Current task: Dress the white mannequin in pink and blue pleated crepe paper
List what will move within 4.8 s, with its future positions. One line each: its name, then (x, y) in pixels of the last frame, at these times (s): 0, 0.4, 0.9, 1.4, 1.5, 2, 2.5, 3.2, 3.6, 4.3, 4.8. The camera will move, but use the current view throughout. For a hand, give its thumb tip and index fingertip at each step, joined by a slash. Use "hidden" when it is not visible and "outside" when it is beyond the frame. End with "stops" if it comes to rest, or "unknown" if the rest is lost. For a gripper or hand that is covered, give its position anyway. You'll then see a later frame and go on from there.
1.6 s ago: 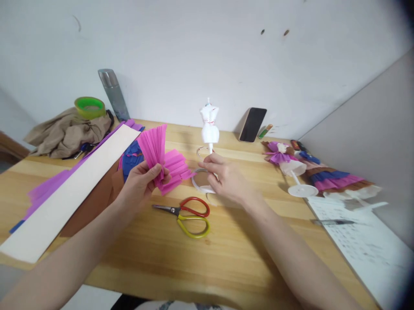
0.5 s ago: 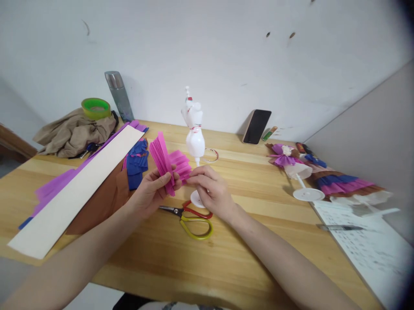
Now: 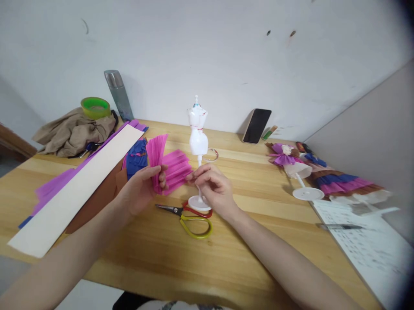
white mini mannequin with red collar: (198, 138) (190, 141) (188, 142) (184, 146) (181, 148) (179, 148) (185, 163) (197, 182) (200, 176) (213, 169) (203, 176)
pink pleated crepe paper fan: (156, 157) (142, 160) (153, 165) (154, 175) (144, 178) (144, 178) (144, 178) (144, 178) (144, 178) (150, 179) (152, 175)
left hand: (163, 171)/(166, 170) (150, 177)/(149, 175) (157, 177)/(153, 177) (159, 180)/(157, 168) (167, 164)/(165, 155) (183, 138)/(186, 140) (183, 152)/(203, 148) (202, 169)/(215, 181) (202, 166)/(207, 163) (151, 167)/(144, 171) (153, 182)/(143, 179)
right hand: (199, 181)/(195, 189) (197, 186)/(188, 195) (197, 186)/(184, 193) (195, 191)/(181, 197) (194, 193)/(180, 201) (190, 195)/(177, 198) (210, 172)/(214, 181) (213, 145)/(215, 154) (208, 150)/(200, 147) (210, 168)/(209, 171) (200, 174)/(201, 176)

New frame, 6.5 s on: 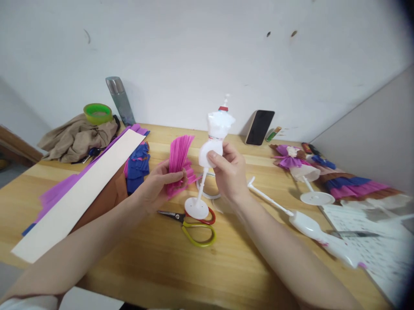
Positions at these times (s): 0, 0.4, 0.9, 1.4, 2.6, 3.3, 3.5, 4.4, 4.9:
white mini mannequin with red collar: (213, 146) (201, 157) (214, 150) (214, 150) (200, 160) (201, 160) (198, 162) (194, 166) (194, 167)
pink pleated crepe paper fan: (179, 159) (171, 168) (181, 179) (162, 156) (171, 171) (177, 167) (177, 166) (179, 164) (180, 160)
pink pleated crepe paper piece: (189, 175) (189, 175) (175, 164) (162, 149) (160, 157) stops
left hand: (188, 176)/(185, 168) (177, 182)/(173, 177) (174, 186)/(174, 183) (158, 161)/(154, 162) (169, 168)/(176, 174) (180, 176)/(179, 172) (183, 179)/(181, 171) (178, 179)/(179, 167) (176, 185)/(178, 163)
right hand: (207, 153)/(210, 146) (198, 159)/(201, 160) (211, 152)/(211, 154) (212, 151)/(212, 154) (198, 163)/(198, 162) (198, 162)/(198, 161) (196, 164)/(197, 164) (186, 174)/(192, 168) (189, 174)/(191, 166)

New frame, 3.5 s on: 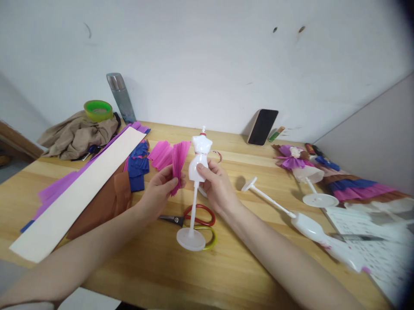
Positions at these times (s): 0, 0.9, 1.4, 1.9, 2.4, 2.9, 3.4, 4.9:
pink pleated crepe paper fan: (178, 164) (180, 163) (181, 159) (185, 160) (176, 165) (178, 169) (181, 166) hidden
left hand: (183, 178)/(181, 170) (178, 178)/(180, 166) (176, 185)/(179, 162) (181, 187)/(179, 157) (174, 174)/(175, 160) (173, 165)/(178, 178) (194, 181)/(184, 185) unknown
right hand: (197, 163)/(198, 163) (186, 173)/(193, 168) (190, 174)/(192, 165) (188, 174)/(191, 166) (191, 169)/(194, 163) (194, 167)/(193, 164) (190, 170)/(192, 166) (188, 169)/(189, 164)

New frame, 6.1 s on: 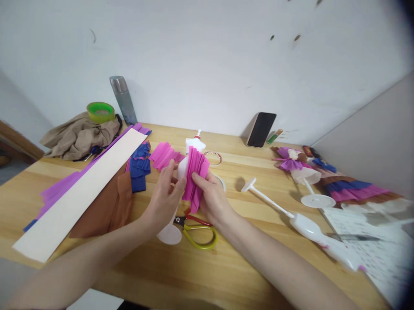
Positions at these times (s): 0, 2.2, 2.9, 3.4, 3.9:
white mini mannequin with red collar: (186, 164) (197, 160) (190, 159) (186, 158) (191, 157)
pink pleated crepe paper fan: (195, 177) (202, 159) (198, 161) (193, 161) (193, 163)
left hand: (185, 176)/(180, 161) (194, 158)/(195, 157) (185, 156)/(182, 150) unknown
right hand: (190, 172)/(190, 166) (203, 160)/(210, 158) (200, 163)/(203, 158) (200, 166)/(199, 162) (202, 162)/(196, 160)

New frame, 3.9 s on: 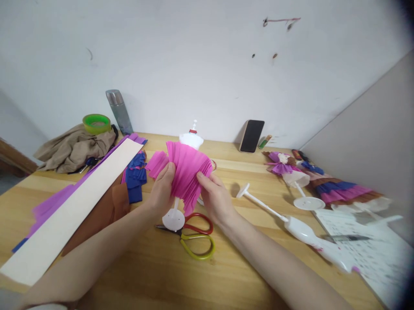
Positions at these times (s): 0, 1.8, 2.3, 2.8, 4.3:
white mini mannequin with red collar: (186, 167) (190, 170) (193, 171) (193, 173) (186, 169)
pink pleated crepe paper fan: (188, 172) (190, 173) (196, 170) (193, 175) (186, 175)
left hand: (178, 160)/(184, 168) (186, 171)/(185, 165) (196, 180)/(195, 160) (200, 180)/(198, 168) (180, 170)/(179, 163)
right hand: (196, 172)/(190, 169) (194, 175)/(188, 179) unknown

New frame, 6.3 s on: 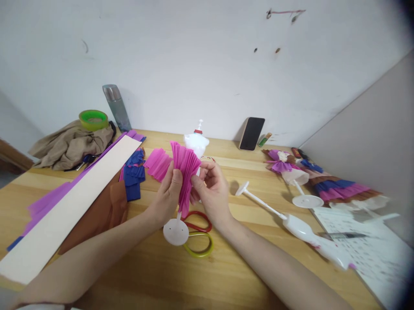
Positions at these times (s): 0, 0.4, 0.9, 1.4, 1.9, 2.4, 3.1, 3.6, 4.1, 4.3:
white mini mannequin with red collar: (191, 168) (192, 170) (193, 170) (193, 170) (191, 169) (192, 171) (192, 173) (195, 173) (199, 178) (187, 168)
pink pleated crepe paper fan: (186, 171) (186, 172) (186, 172) (186, 170) (185, 169) (190, 169) (188, 173) (188, 176) (193, 179) (183, 170)
right hand: (191, 173)/(199, 170) (190, 174)/(196, 170) (191, 174)/(198, 172) (188, 176)/(198, 172) (193, 173)/(196, 170) (191, 172)/(196, 174) (192, 173)/(199, 175) (195, 181)/(185, 174) (200, 183)/(188, 174) (201, 173)/(185, 167)

